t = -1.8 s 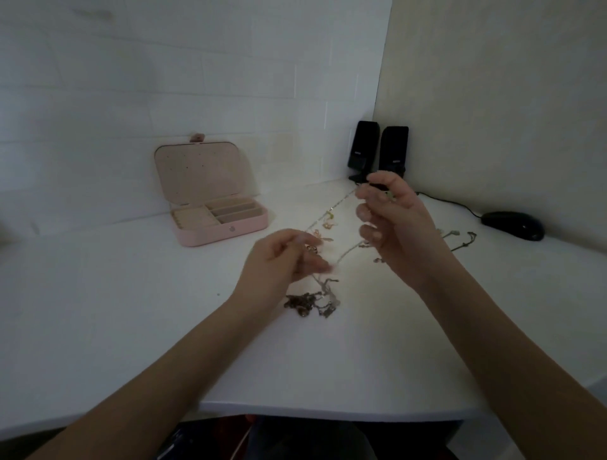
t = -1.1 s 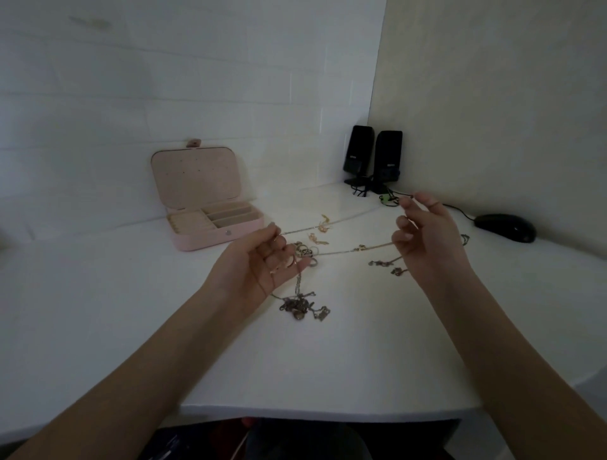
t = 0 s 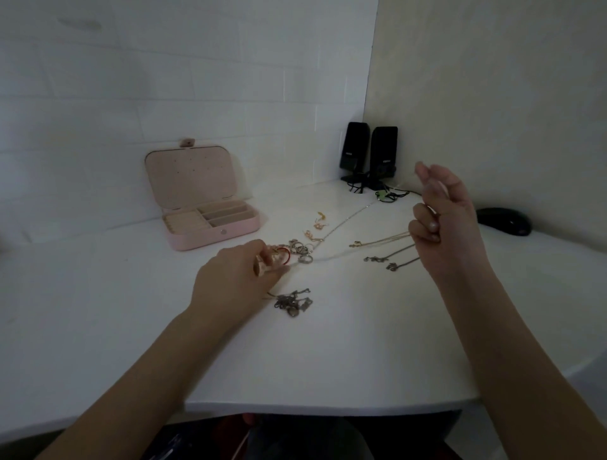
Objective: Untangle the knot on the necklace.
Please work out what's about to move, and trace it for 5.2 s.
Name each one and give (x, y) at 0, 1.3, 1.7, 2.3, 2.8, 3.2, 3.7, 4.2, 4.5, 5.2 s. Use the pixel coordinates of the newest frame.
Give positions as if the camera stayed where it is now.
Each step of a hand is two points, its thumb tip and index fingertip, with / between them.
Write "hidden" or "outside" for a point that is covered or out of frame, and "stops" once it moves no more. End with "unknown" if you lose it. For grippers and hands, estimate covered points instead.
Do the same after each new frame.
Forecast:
plain silver chain necklace: (355, 214) (428, 236) (447, 259) (448, 261) (451, 255) stops
silver necklace with dark round pendant: (290, 304) (290, 304) (290, 304) (290, 304) (290, 304) (290, 304) (283, 276) (298, 233) (319, 228) (339, 252)
left hand: (286, 257)/(271, 261) (393, 252)/(392, 256) (419, 261)/(428, 262) (418, 259)/(420, 262) (416, 239)/(417, 248) (308, 301)/(306, 281) (279, 256)/(272, 266) (266, 243)/(263, 247) (277, 247)/(266, 262) (253, 268)/(246, 264)
right hand: (422, 188)/(429, 171) (470, 216)/(466, 209) (475, 235)/(471, 232) (481, 242)/(467, 238) (486, 241)/(464, 224) (336, 275)/(320, 270) (290, 268)/(283, 265) (326, 221)/(317, 227) (347, 212)/(342, 213) (358, 193)/(355, 200)

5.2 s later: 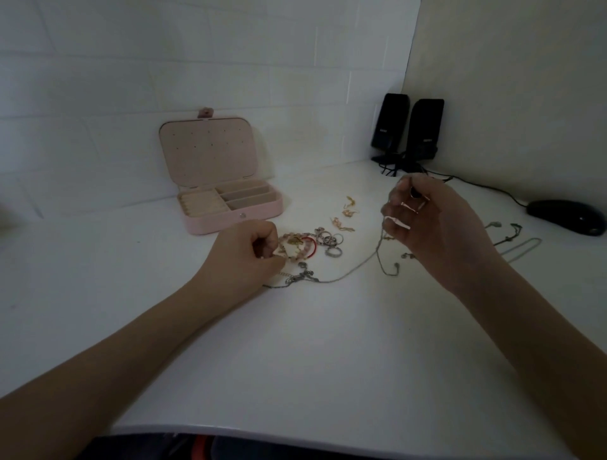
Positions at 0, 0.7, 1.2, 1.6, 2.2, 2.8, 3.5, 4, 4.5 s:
silver necklace with dark round pendant: (377, 249) (370, 247) (359, 239) (440, 248) (536, 260) (569, 269) (522, 266) stops
long silver necklace with bar pendant: (283, 284) (283, 284) (283, 284) (283, 284) (283, 284) (283, 284) (283, 284) (250, 268) (263, 283)
left hand: (274, 261)/(267, 258) (275, 254)/(278, 240) (363, 236)/(382, 253) (395, 259)/(411, 287) (492, 273)/(500, 279) (480, 316)/(504, 302) (417, 297)/(439, 291) (262, 296)/(279, 278) (266, 283)/(276, 277)
right hand: (405, 180)/(404, 188) (384, 195)/(355, 187) (383, 215)/(369, 211) (490, 226)/(480, 224) (569, 237)/(572, 239) (599, 223)/(583, 236) (555, 242)/(537, 231) (270, 263)/(266, 273) (297, 255)/(292, 241)

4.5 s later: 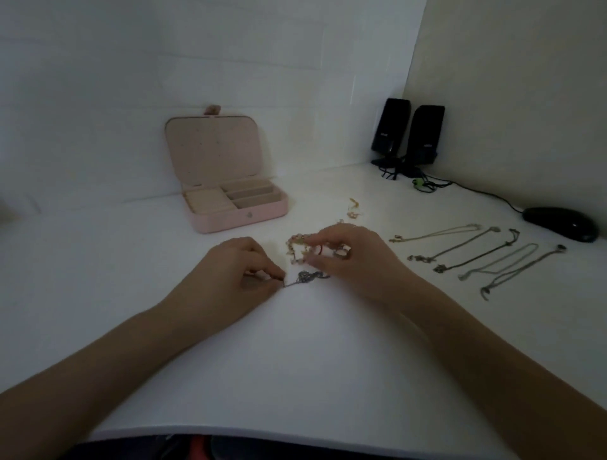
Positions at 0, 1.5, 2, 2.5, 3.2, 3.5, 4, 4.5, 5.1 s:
thin silver necklace with purple pendant: (306, 277) (302, 278) (313, 249) (335, 213) (352, 218) (352, 214) (330, 213) (343, 227) (325, 233)
long silver necklace with bar pendant: (280, 283) (280, 283) (313, 276) (280, 284) stops
left hand: (277, 283)/(286, 277) (294, 300)/(291, 272) (312, 280)/(306, 278) (312, 242)/(316, 254) (295, 219)/(293, 233) (308, 217)/(272, 242) (319, 223)/(309, 216) (313, 231)/(328, 217) (338, 263)/(331, 237)
right hand: (307, 255)/(302, 241) (299, 280)/(304, 259) (323, 213)/(328, 225) (376, 176)/(371, 186) (400, 163)/(397, 178) (375, 173)/(375, 188) (348, 187)/(352, 205) (349, 185)/(355, 202) (337, 191)/(341, 208)

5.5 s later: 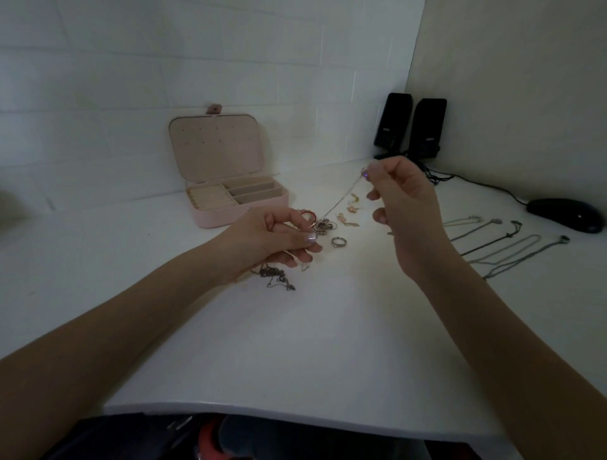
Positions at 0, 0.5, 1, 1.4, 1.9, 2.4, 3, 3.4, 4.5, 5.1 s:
thin silver necklace with purple pendant: (339, 203) (353, 203) (398, 219) (555, 272) (554, 284) stops
long silver necklace with bar pendant: (273, 275) (273, 275) (273, 275) (273, 275) (273, 275) (273, 275) (267, 267) (262, 262) (295, 231) (310, 212)
left hand: (316, 240)/(312, 235) (306, 230)/(314, 234) (342, 237)/(353, 244) (538, 290)/(523, 285) (535, 303)/(512, 311) (574, 302)/(507, 311) (304, 263)/(296, 258) (262, 264)/(269, 268) (297, 221)/(302, 225) (286, 218)/(293, 227)
right hand: (369, 161)/(369, 175) (424, 166)/(415, 172) (500, 179)/(490, 181) (606, 225)/outside (606, 248)/outside outside/(586, 245) (337, 261)/(321, 240) (262, 269)/(271, 268) (300, 218)/(296, 218) (344, 193)/(344, 192)

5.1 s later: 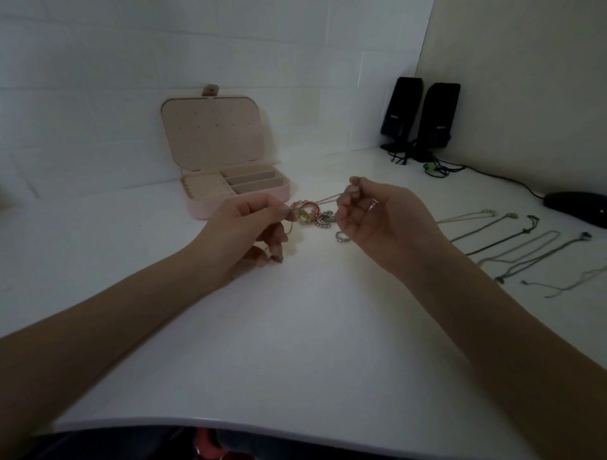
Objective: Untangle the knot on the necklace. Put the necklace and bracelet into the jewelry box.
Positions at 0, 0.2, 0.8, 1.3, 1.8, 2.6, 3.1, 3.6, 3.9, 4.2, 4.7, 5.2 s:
long silver necklace with bar pendant: (314, 204) (311, 202) (336, 211) (337, 194) (329, 181) (329, 195) (366, 208) (572, 264) outside outside (595, 298) (574, 283)
left hand: (287, 210)/(295, 220) (268, 197)/(280, 210) (282, 210)/(288, 224) (275, 204)/(282, 215) (253, 188)/(259, 209) (250, 188)/(250, 225) (289, 208)/(274, 243) (493, 266)/(468, 299) (588, 323)/(545, 328) (557, 317)/(535, 313) (592, 333)/(540, 264) outside/(563, 292)
right hand: (351, 184)/(352, 182) (359, 176)/(362, 176) (391, 173)/(395, 175) (414, 146)/(415, 153) (414, 159)/(408, 150) (421, 166)/(416, 170) (455, 165)/(452, 170) outside outside outside outside outside

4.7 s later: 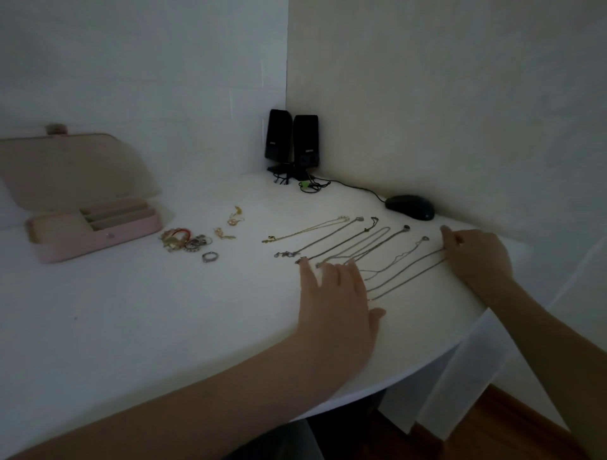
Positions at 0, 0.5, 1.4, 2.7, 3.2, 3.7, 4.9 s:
long silver necklace with bar pendant: (408, 273) (395, 265) stops
pink beaded bracelet: (174, 240) (174, 240) (187, 243) (193, 280) (198, 289) stops
red cord bracelet: (182, 234) (182, 234) (188, 239) (185, 276) (184, 275) (187, 259) (202, 266)
left hand: (379, 300)/(352, 255) (389, 330)/(365, 273) (177, 244)/(179, 246) (188, 264)/(184, 261) (169, 260)/(178, 258) (190, 265)/(196, 259) (191, 247)/(201, 254)
right hand: (448, 226)/(450, 257) (443, 226)/(455, 208) (208, 237)/(203, 233) (206, 267)/(221, 280) (179, 266)/(192, 261) (179, 243)/(190, 246) (235, 234)/(212, 230)

